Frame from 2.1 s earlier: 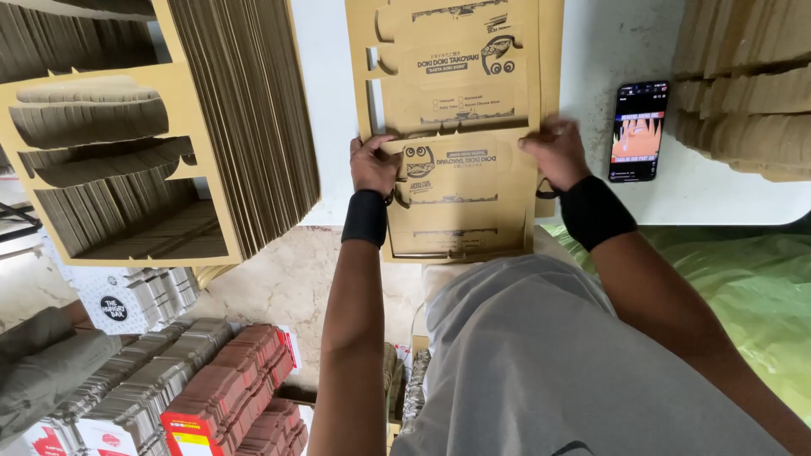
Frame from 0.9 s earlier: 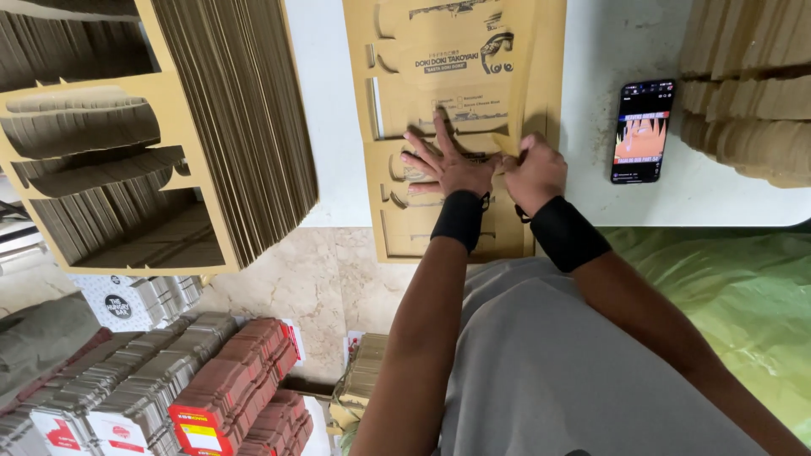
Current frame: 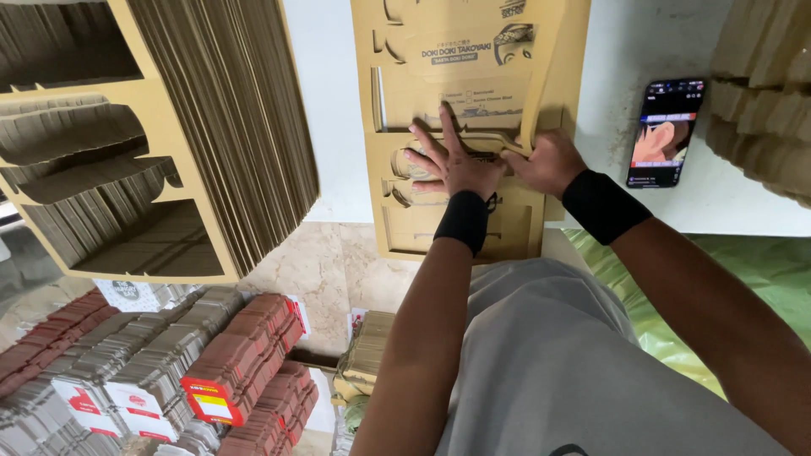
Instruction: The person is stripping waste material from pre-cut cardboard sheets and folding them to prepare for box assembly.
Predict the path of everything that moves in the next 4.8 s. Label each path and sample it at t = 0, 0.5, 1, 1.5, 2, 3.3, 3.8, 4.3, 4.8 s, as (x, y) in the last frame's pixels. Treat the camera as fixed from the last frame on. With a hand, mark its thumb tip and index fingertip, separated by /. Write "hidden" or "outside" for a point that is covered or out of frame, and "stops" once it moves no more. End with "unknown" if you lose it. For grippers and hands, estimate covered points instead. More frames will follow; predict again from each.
left hand: (502, 161)/(439, 108) (502, 164)/(439, 108) (498, 164)/(439, 116) (509, 157)/(437, 107) (513, 178)/(457, 115) (534, 177)/(453, 122) (530, 174)/(448, 121) (531, 175)/(449, 121) (523, 174)/(449, 124)
right hand: (500, 137)/(527, 162) (498, 155)/(537, 169) (486, 174)/(518, 179) (527, 174)/(541, 159) (532, 180)/(545, 169) (537, 178)/(544, 168) (530, 180)/(540, 174) (532, 178)/(540, 174) (543, 178)/(547, 164)

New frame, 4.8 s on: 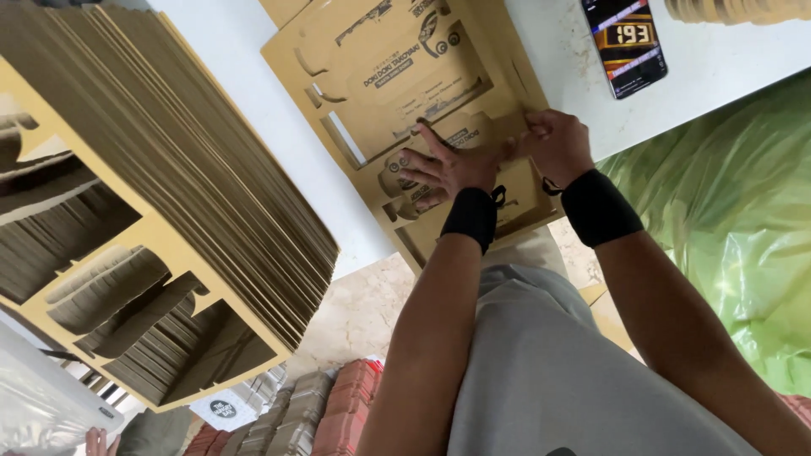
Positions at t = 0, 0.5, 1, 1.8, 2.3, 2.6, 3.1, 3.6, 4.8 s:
left hand: (505, 135)/(415, 126) (508, 134)/(414, 125) (512, 132)/(415, 122) (510, 138)/(417, 122) (509, 134)/(415, 124) (507, 132)/(414, 124) (492, 153)/(417, 123) (511, 173)/(463, 117) (529, 172)/(467, 116)
right hand: (532, 130)/(529, 116) (528, 140)/(529, 127) (524, 136)/(528, 129) (526, 138)/(531, 128) (527, 141)/(529, 135) (523, 143)/(530, 135) (528, 169)/(546, 150) (538, 162)/(548, 152) (533, 130)/(537, 155)

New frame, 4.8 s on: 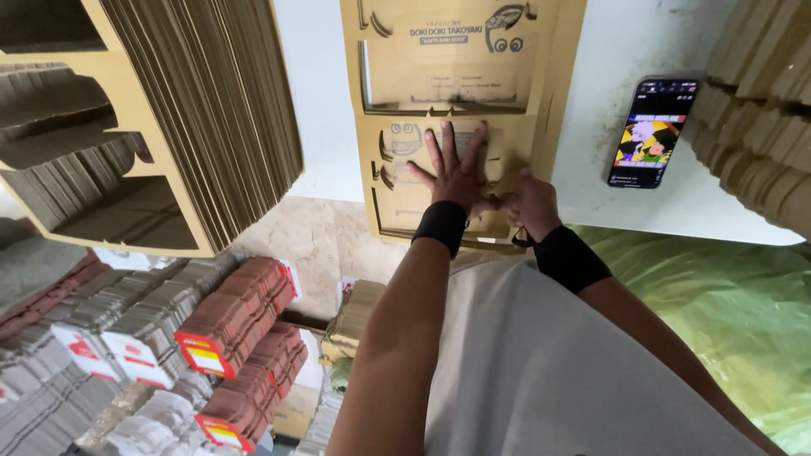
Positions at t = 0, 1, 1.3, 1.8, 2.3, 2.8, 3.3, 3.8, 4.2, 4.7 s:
left hand: (502, 206)/(482, 127) (505, 169)/(439, 117) (506, 166)/(439, 116) (505, 167)/(439, 117) (497, 172)/(440, 113) (511, 176)/(440, 116) (508, 169)/(440, 114) (514, 165)/(438, 114) (504, 165)/(436, 115) (506, 167)/(440, 114)
right hand: (528, 169)/(518, 192) (514, 184)/(526, 200) (515, 189)/(500, 199) (517, 189)/(520, 199) (522, 180)/(509, 201) (521, 189)/(527, 178) (516, 176)/(521, 174) (515, 175)/(511, 181) (507, 172)/(502, 188) (515, 179)/(526, 174)

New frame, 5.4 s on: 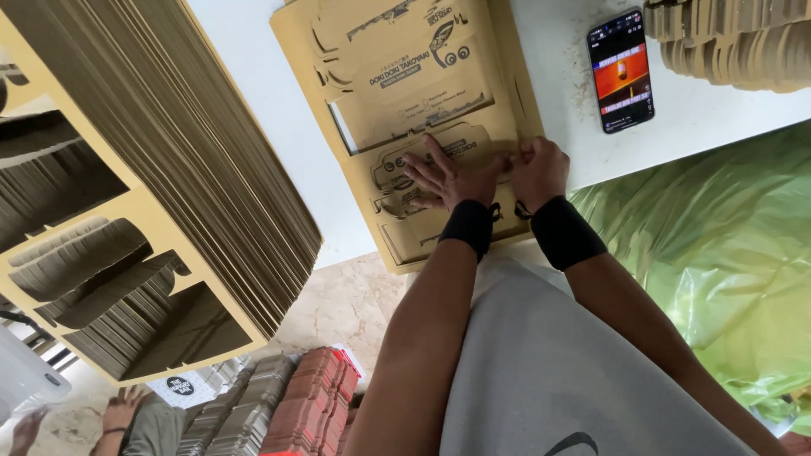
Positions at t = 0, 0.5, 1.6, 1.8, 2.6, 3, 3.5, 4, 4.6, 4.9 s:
die-cut cardboard waste frames: (418, 130) (415, 129) (423, 129) (424, 129) (422, 132) (421, 129) (423, 126) (426, 127) (434, 104) (427, 105)
left hand: (506, 148)/(422, 136) (498, 155)/(421, 136) (505, 152)/(423, 138) (509, 150)/(422, 136) (500, 154)/(424, 137) (494, 156)/(424, 133) (472, 140)/(424, 132) (471, 141)/(425, 132) (454, 174)/(424, 137) (387, 143)/(362, 103)
right hand: (515, 157)/(521, 153) (508, 164)/(513, 160) (511, 163)/(522, 141) (510, 163)/(520, 142) (512, 158)/(520, 153) (517, 159)/(525, 142) (496, 143)/(496, 150) (513, 129)/(507, 148) (528, 108)/(523, 132) (525, 112)/(517, 141)

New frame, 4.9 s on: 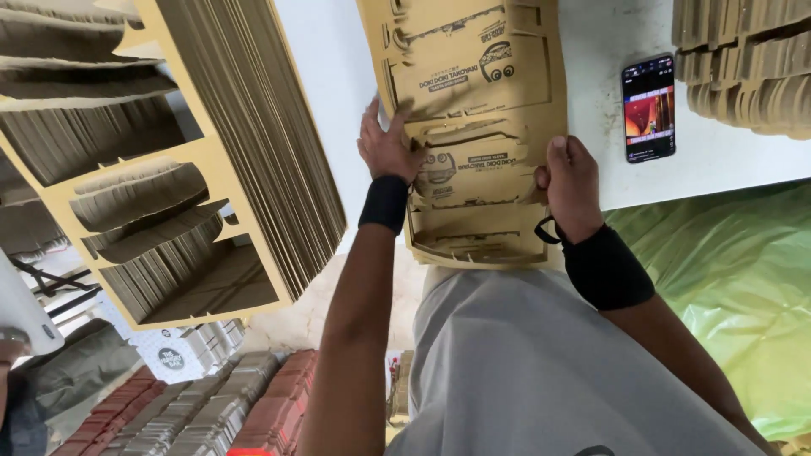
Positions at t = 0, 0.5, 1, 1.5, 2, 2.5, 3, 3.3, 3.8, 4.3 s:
die-cut cardboard waste frames: (471, 119) (471, 128) (475, 153) (486, 260) (509, 247) (385, 239) (80, 255) (32, 247) outside (186, 162)
left hand: (425, 150)/(410, 110) (407, 151)/(393, 129) (394, 193)/(395, 171) (468, 340)/(479, 326) (447, 323)/(409, 288) (246, 418)/(171, 441) outside outside outside (120, 220)/(95, 181)
right hand: (561, 136)/(550, 161) (566, 146)/(550, 163) (608, 171)/(590, 192) (574, 252)/(617, 154) (590, 220)/(601, 194) (533, 182)/(548, 123) (245, 223)/(228, 162) (154, 236)/(114, 200) (95, 241)/(38, 207) (242, 176)/(236, 133)

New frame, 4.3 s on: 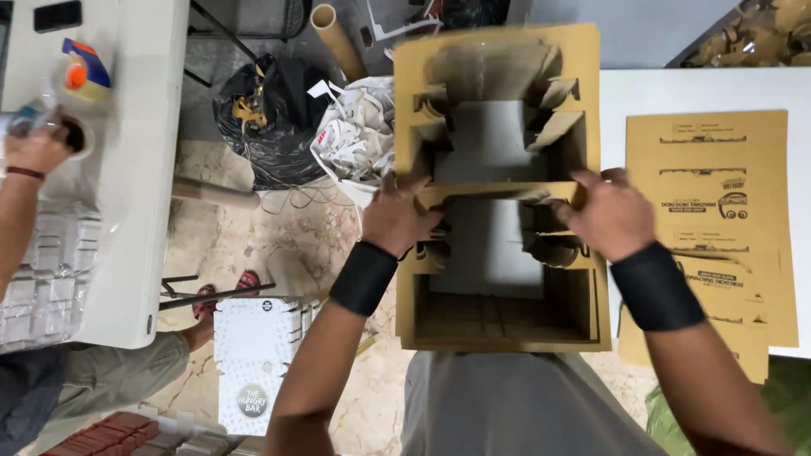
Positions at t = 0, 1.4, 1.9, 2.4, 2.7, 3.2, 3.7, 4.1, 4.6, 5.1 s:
printed takoyaki box blanks: (720, 310) (720, 310) (720, 310) (720, 310) (720, 310) (679, 305) (677, 310) (694, 314) outside outside
right hand: (564, 213)/(572, 179) (675, 351)/(678, 353) (790, 407)/(792, 410) outside (800, 411)/(801, 413) (746, 351)/(760, 332) (735, 344)/(748, 339) (756, 356)/(755, 347) outside outside

